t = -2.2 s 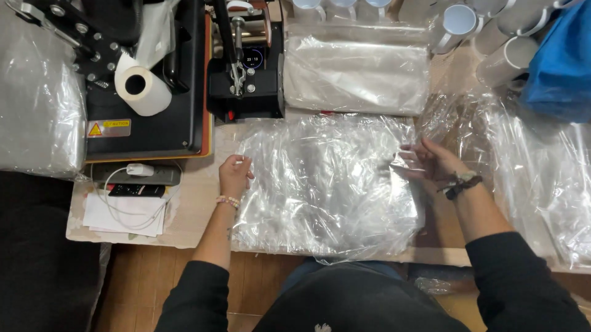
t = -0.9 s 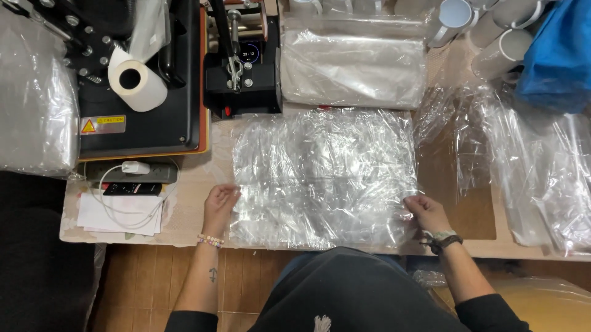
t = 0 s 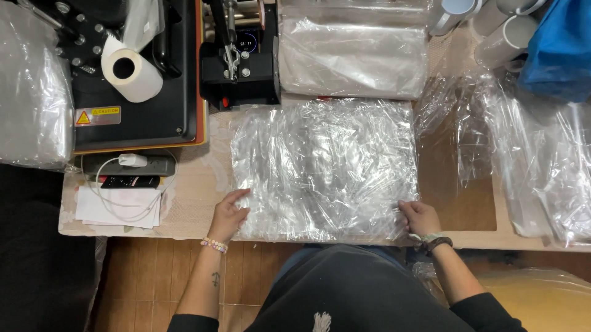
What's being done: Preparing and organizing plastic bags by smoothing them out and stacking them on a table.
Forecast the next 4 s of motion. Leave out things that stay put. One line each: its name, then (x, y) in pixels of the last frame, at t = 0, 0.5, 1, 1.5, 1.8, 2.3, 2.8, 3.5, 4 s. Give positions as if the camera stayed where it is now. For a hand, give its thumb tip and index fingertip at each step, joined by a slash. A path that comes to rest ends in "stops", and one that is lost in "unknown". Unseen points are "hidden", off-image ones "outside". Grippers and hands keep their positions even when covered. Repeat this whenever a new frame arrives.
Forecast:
crinkled clear plastic bag: (448, 113) (448, 113) (448, 113) (448, 113) (448, 113) (448, 113) (506, 118) (426, 146) (357, 140)
left hand: (248, 210)/(249, 190) (241, 207)/(227, 190) (333, 222)/(326, 186) (282, 187)/(250, 165) (333, 153)/(331, 132) (310, 150)/(286, 127) (357, 129)/(333, 105) (412, 94)/(449, 79) (295, 102)/(347, 90)
right hand: (397, 203)/(397, 210) (405, 214)/(422, 220) (323, 208)/(329, 178) (387, 178)/(403, 155) (321, 152)/(325, 129) (418, 139)/(441, 115) (530, 122)/(532, 121) (413, 175)/(427, 163) (446, 107)/(444, 105)

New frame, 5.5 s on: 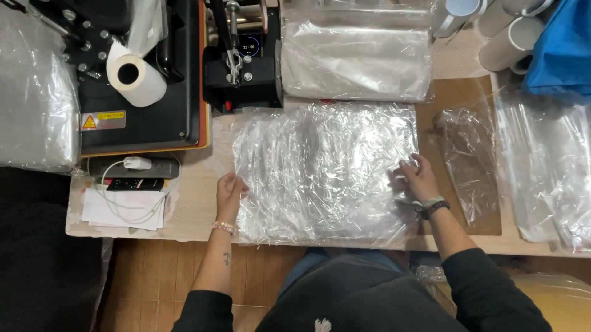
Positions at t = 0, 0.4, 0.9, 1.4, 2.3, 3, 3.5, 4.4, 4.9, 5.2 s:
crinkled clear plastic bag: (468, 164) (468, 164) (468, 164) (468, 164) (468, 164) (468, 164) (468, 164) (468, 130) (450, 151) (383, 176)
left hand: (240, 178)/(234, 175) (252, 208)/(257, 196) (250, 214)/(250, 200) (252, 221)/(249, 196) (335, 206)/(333, 184) (265, 179)/(246, 162) (322, 139)/(303, 118) (341, 144)/(321, 117) (336, 138)/(376, 115) (309, 157)/(305, 130)
right hand: (396, 162)/(410, 156) (400, 215)/(407, 177) (399, 195)/(413, 167) (394, 233)/(391, 214) (310, 201)/(309, 181) (387, 167)/(408, 142) (348, 134)/(361, 114) (458, 142)/(468, 146) (508, 128)/(518, 102) (448, 128)/(449, 117)

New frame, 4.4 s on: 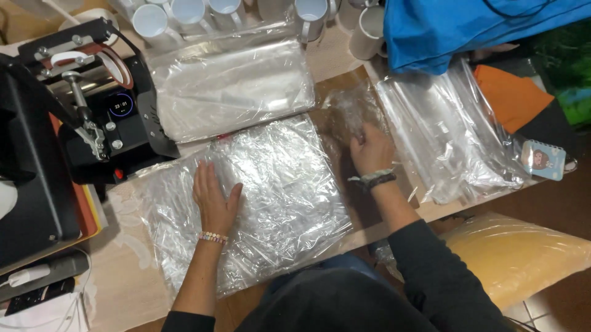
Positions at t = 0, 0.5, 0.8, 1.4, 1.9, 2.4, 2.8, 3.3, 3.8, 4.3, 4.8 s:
crinkled clear plastic bag: (360, 124) (323, 173) (290, 201) (251, 207) (250, 211) (250, 206) (252, 208) (254, 207) (258, 203) (246, 201) (246, 201)
left hand: (240, 183)/(211, 162) (214, 193)/(258, 148) (208, 209)/(198, 181) (161, 233)/(155, 228) (155, 209)/(158, 207) (138, 190)/(139, 188) (168, 264)/(167, 266) (175, 279)/(162, 274) (227, 268)/(208, 246) (271, 252)/(261, 220) (210, 259)/(176, 237)
right hand: (354, 139)/(362, 141) (357, 140)/(355, 115) (327, 140)/(328, 127) (317, 155)/(319, 158) (279, 150)/(295, 155) (305, 138)/(307, 138) (341, 206)/(340, 198) (347, 213)/(344, 205) (346, 214)/(351, 210) (242, 254)/(233, 229) (337, 202)/(352, 173)

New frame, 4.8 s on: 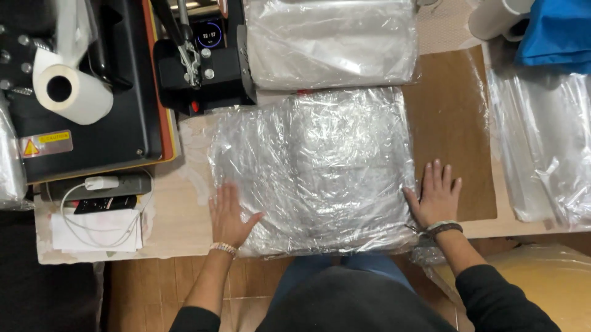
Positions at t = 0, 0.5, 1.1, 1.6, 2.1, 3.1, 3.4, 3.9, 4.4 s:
smooth glossy clear plastic bag: (550, 148) (550, 148) (550, 148) (550, 148) (550, 148) (529, 151) (527, 155) (554, 143) (543, 151)
left hand: (264, 213)/(235, 184) (300, 143)/(280, 120) (276, 141)/(248, 119) (289, 139)/(269, 110) (397, 159)/(399, 142) (530, 149)/(508, 144) (537, 149)/(506, 149) outside/(570, 142) (551, 119)/(533, 120)
right hand: (404, 190)/(427, 164) (306, 143)/(309, 117) (416, 121)/(441, 97) (512, 138)/(526, 131) (575, 125)/outside (565, 149)/(573, 145) (553, 149)/(563, 150) outside (574, 159)/(589, 154)

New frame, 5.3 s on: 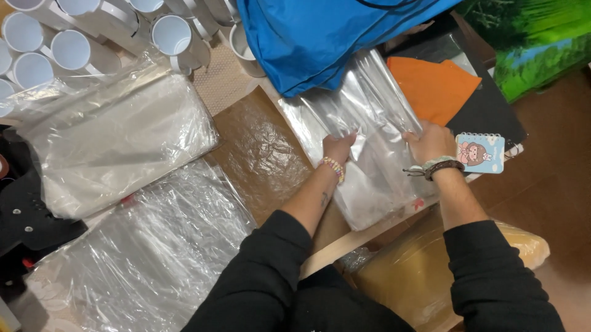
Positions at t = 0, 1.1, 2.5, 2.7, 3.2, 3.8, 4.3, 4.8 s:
smooth glossy clear plastic bag: (369, 143) (186, 241) (170, 269) (168, 268) (176, 262) (166, 271) (172, 268) (178, 264)
left hand: (357, 133)/(333, 136) (122, 266)/(120, 261) (70, 331)/(74, 326) (81, 331)/(84, 329) (87, 325)/(76, 323) (97, 325)/(90, 320) (105, 321)/(102, 316) (99, 321)/(100, 315)
right hand: (406, 133)/(416, 127) (279, 243)/(282, 226) (246, 216)/(252, 210) (237, 216)/(243, 209) (242, 211)/(251, 202) (189, 234)/(197, 234) (170, 255)/(168, 272) (236, 226)/(240, 231)

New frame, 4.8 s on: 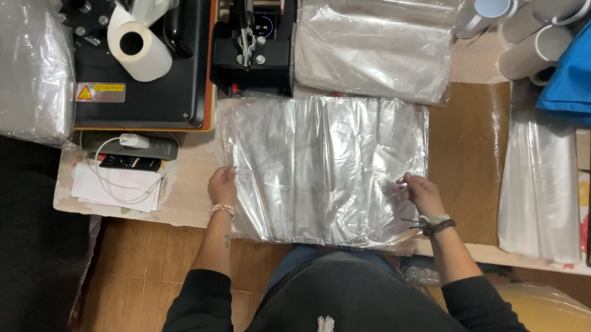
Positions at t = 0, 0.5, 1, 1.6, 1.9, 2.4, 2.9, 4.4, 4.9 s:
smooth glossy clear plastic bag: (325, 172) (327, 170) (326, 168) (335, 163) stops
folded bundle of clear plastic bags: (540, 183) (540, 183) (540, 183) (540, 183) (540, 183) (540, 183) (541, 181) (499, 203) (436, 159)
left hand: (233, 171)/(233, 168) (234, 168)/(237, 168) (242, 193)/(233, 180) (318, 176)/(316, 152) (332, 194)/(327, 163) (275, 172)/(256, 148) (305, 158)/(301, 137) (483, 145)/(511, 176) (457, 154)/(447, 149)
right hand: (405, 173)/(399, 180) (385, 149)/(340, 160) (396, 223)/(393, 206) (345, 185)/(352, 161) (324, 184)/(331, 156) (391, 160)/(414, 141) (550, 193)/(562, 186) (518, 221)/(514, 202) (467, 157)/(426, 148)

